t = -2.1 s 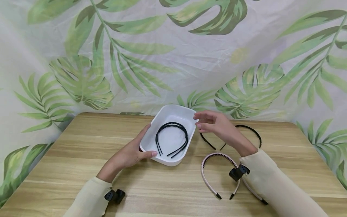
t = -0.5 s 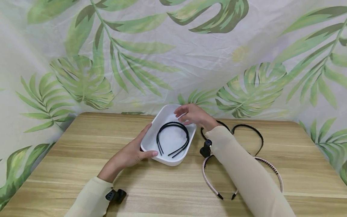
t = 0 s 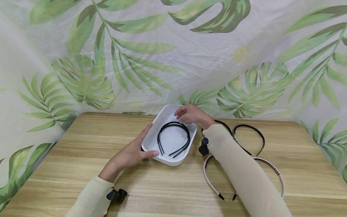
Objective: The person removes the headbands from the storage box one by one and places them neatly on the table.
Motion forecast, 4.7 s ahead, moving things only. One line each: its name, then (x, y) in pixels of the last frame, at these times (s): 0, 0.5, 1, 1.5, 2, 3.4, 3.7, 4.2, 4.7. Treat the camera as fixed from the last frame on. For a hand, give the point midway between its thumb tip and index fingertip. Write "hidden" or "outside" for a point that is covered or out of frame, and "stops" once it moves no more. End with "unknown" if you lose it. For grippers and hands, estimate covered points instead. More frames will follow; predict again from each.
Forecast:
black toothed headband: (174, 137) (174, 137) (174, 137) (174, 137) (174, 137) (174, 134) (174, 134) (173, 132) (175, 127)

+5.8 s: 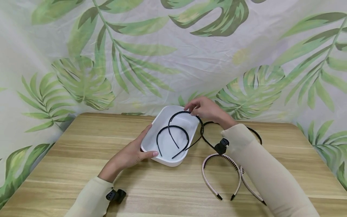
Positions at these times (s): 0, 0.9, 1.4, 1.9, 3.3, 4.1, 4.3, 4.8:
black toothed headband: (186, 128) (212, 131) (232, 134) (247, 139) (274, 145) (280, 146) stops
right hand: (182, 111) (205, 114) (222, 116) (236, 120) (261, 128) (267, 130) stops

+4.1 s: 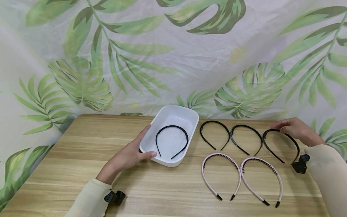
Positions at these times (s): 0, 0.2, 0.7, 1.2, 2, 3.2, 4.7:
right hand: (268, 129) (269, 129) (269, 129) (267, 128) (267, 127) (250, 122) (200, 124)

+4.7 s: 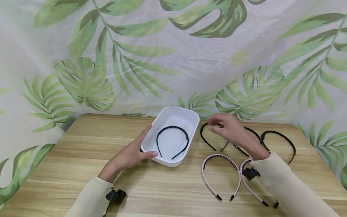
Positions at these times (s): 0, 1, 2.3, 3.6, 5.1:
right hand: (201, 124) (179, 122) (170, 121) (171, 125) (172, 125)

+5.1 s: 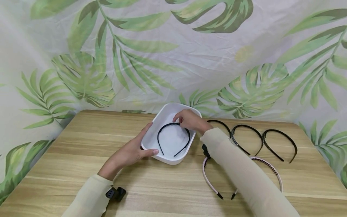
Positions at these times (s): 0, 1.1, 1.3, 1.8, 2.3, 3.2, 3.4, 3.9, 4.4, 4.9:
black toothed headband: (174, 138) (173, 135) (173, 135) (173, 134) (173, 132) (195, 135) (201, 137) (221, 143) (243, 151) (263, 161)
right hand: (173, 123) (170, 121) (170, 121) (169, 119) (169, 116) (188, 116) (193, 117) (211, 122) (229, 128) (248, 137)

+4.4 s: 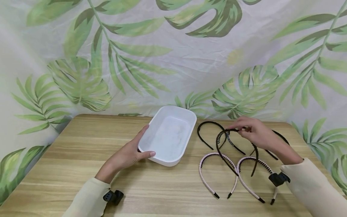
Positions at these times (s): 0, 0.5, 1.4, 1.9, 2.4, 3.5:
black toothed headband: (237, 150) (257, 159) (290, 178) (298, 184) stops
right hand: (224, 129) (242, 137) (270, 153) (277, 159) stops

